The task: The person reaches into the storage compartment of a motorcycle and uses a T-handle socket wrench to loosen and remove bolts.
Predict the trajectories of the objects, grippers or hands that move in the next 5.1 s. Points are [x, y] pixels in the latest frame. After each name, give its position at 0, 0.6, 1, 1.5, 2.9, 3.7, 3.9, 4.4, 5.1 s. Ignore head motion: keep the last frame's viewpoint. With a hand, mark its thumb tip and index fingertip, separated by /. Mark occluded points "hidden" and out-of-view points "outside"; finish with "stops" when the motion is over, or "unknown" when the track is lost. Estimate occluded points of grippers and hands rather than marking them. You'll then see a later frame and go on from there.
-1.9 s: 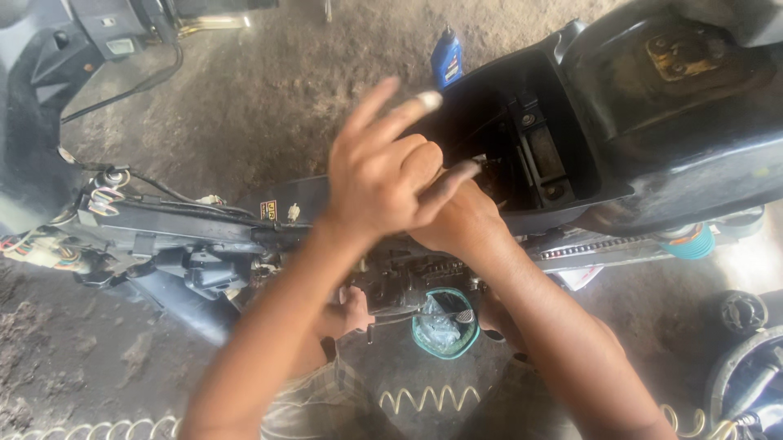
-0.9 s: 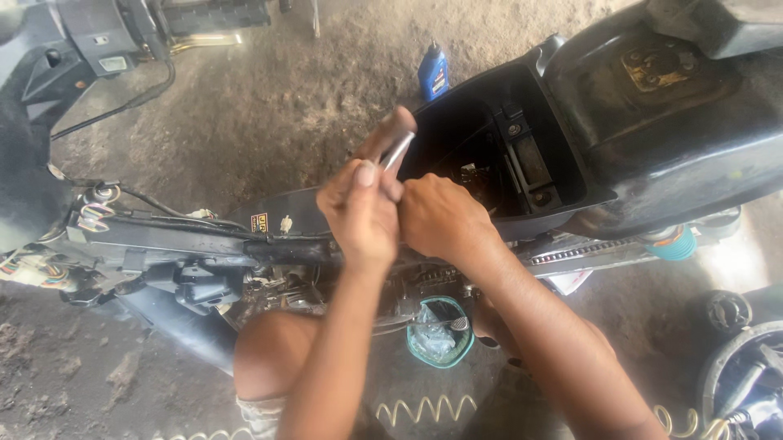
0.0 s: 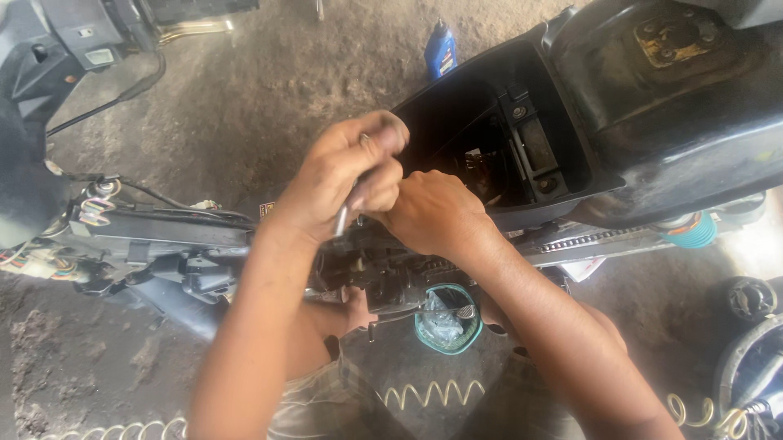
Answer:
metal T-handle socket wrench: [356, 186] [378, 182] [362, 203] [378, 179] [361, 186] [369, 171] [347, 170] [367, 201] [365, 172]
left hand: [393, 123]/[403, 140] [408, 178]/[376, 173] [405, 218]/[388, 227] [372, 210]/[380, 240] [395, 211]/[391, 216] [393, 207]/[382, 223] [392, 205]/[379, 221] [392, 214]/[388, 217] [394, 216]/[385, 222]
right hand: [381, 196]/[407, 222] [387, 202]/[399, 212] [398, 204]/[413, 224] [389, 206]/[412, 225] [351, 197]/[373, 186] [350, 182]/[327, 156] [326, 186]/[309, 157] [334, 214]/[378, 190] [338, 185]/[368, 192]

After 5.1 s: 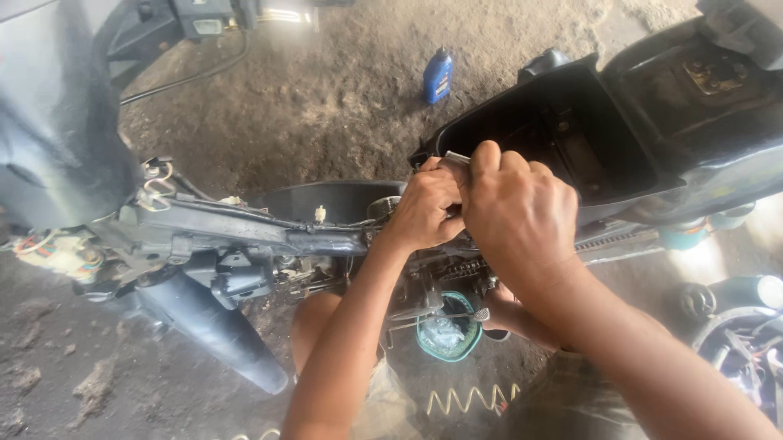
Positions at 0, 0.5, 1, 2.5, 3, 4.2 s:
metal T-handle socket wrench: [470, 165] [460, 160] [480, 206] [485, 200] [487, 183] [480, 145]
left hand: [480, 209]/[468, 216] [487, 206]/[467, 214] [485, 208]/[469, 213] [488, 211]/[488, 200] [493, 213]/[491, 204] [489, 187]/[484, 184]
right hand: [460, 173]/[492, 180] [454, 166]/[433, 144] [466, 224]/[466, 189] [492, 162]/[485, 145] [478, 198]/[497, 168] [482, 158]/[507, 155]

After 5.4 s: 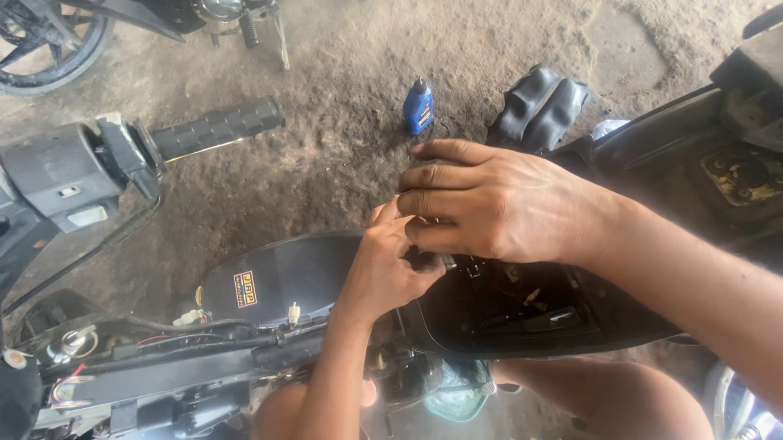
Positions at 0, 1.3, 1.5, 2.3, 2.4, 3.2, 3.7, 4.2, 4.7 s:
metal T-handle socket wrench: [440, 238] [425, 236] [436, 258] [428, 254] [434, 253] [415, 234] [397, 244] [401, 234] [409, 209]
left hand: [437, 256]/[431, 257] [439, 253]/[437, 253] [445, 256]/[427, 266] [440, 264]/[431, 261] [445, 266]/[437, 263] [444, 266]/[437, 262] [434, 254]/[421, 267] [447, 267]/[441, 260] [446, 266]/[444, 266]
right hand: [418, 230]/[416, 234] [409, 230]/[371, 201] [417, 254]/[408, 235] [416, 312]/[369, 247] [424, 294]/[392, 242] [387, 267]/[359, 221] [386, 252]/[414, 236] [392, 250]/[408, 217] [386, 228]/[378, 195]

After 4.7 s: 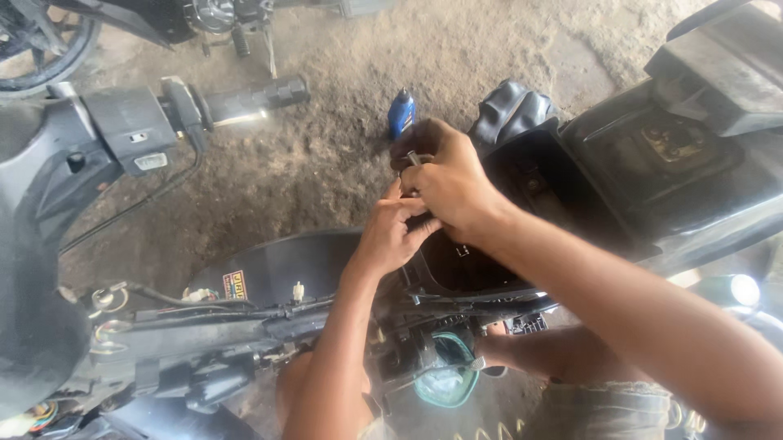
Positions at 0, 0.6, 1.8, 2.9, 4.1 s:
metal T-handle socket wrench: [417, 167] [404, 197] [406, 177] [420, 188] [410, 182]
left hand: [447, 221]/[444, 222] [437, 222]/[428, 232] [452, 222]/[451, 218] [447, 222]/[450, 217] [429, 221]/[412, 230]
right hand: [401, 177]/[394, 152] [419, 173]/[429, 181] [411, 192]/[365, 160] [429, 195]/[436, 172] [391, 191]/[403, 187]

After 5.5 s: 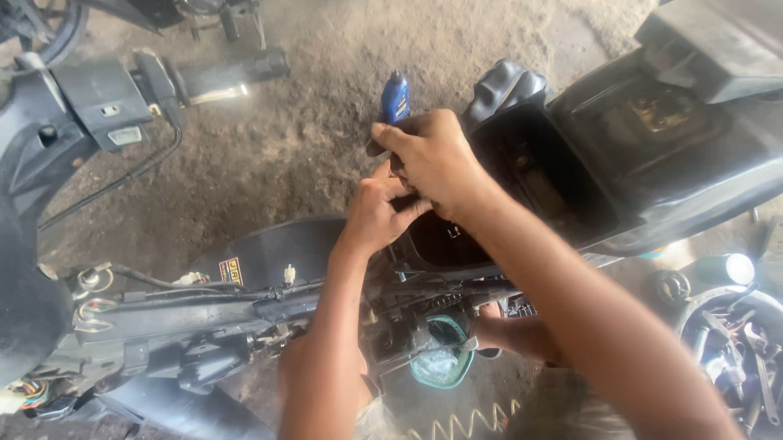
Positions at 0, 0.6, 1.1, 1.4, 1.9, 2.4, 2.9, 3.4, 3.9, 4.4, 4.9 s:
metal T-handle socket wrench: [400, 165] [538, 120] [519, 115] [521, 105] [475, 91] [486, 86] [503, 127] [489, 84] [503, 129] [495, 100] [504, 139]
left hand: [439, 203]/[430, 198] [550, 151]/[526, 165] [544, 143]/[531, 138] [543, 146]/[535, 144] [528, 153]/[513, 163] [523, 153]/[502, 167] [532, 157]/[525, 151] [531, 146]/[511, 157] [530, 156]/[522, 150] [516, 153]/[499, 169] [533, 152]/[522, 152]
right hand: [382, 120]/[379, 144] [489, 65]/[498, 104] [459, 71]/[476, 100] [459, 73]/[487, 98] [491, 65]/[463, 77] [485, 83]/[469, 83] [458, 102]/[469, 149] [480, 63]/[471, 62] [460, 104]/[453, 138] [472, 75]/[464, 68] [469, 116]/[484, 136]

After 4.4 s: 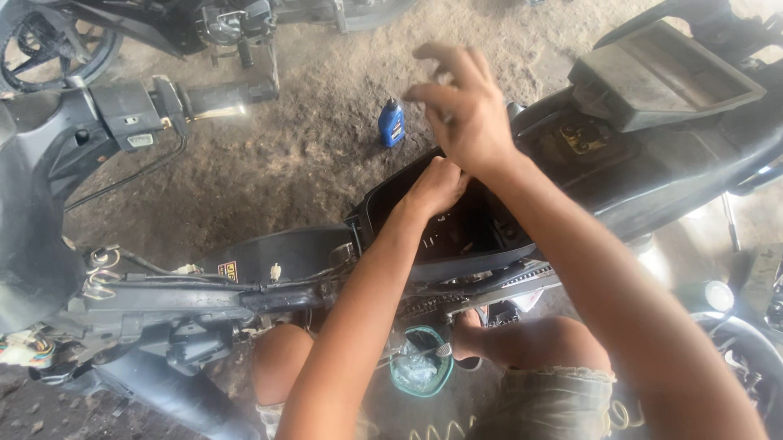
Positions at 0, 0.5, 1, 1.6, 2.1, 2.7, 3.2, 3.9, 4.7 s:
metal T-handle socket wrench: [445, 122] [455, 154] [435, 132] [448, 153] [441, 125] [455, 141] [456, 116] [456, 143] [440, 120]
left hand: [474, 168]/[461, 182] [486, 167]/[480, 168] [468, 170]/[466, 172] [487, 173]/[480, 168] [488, 167]/[482, 168] [486, 171]/[486, 164] [458, 174]/[453, 183] [485, 173]/[484, 163] [485, 169]/[477, 177]
right hand: [415, 101]/[402, 95] [413, 133]/[429, 150] [415, 105]/[398, 103] [401, 142]/[417, 161] [407, 99]/[402, 96] [403, 136]/[419, 158] [423, 92]/[417, 89] [404, 148]/[412, 160] [414, 118]/[387, 88]

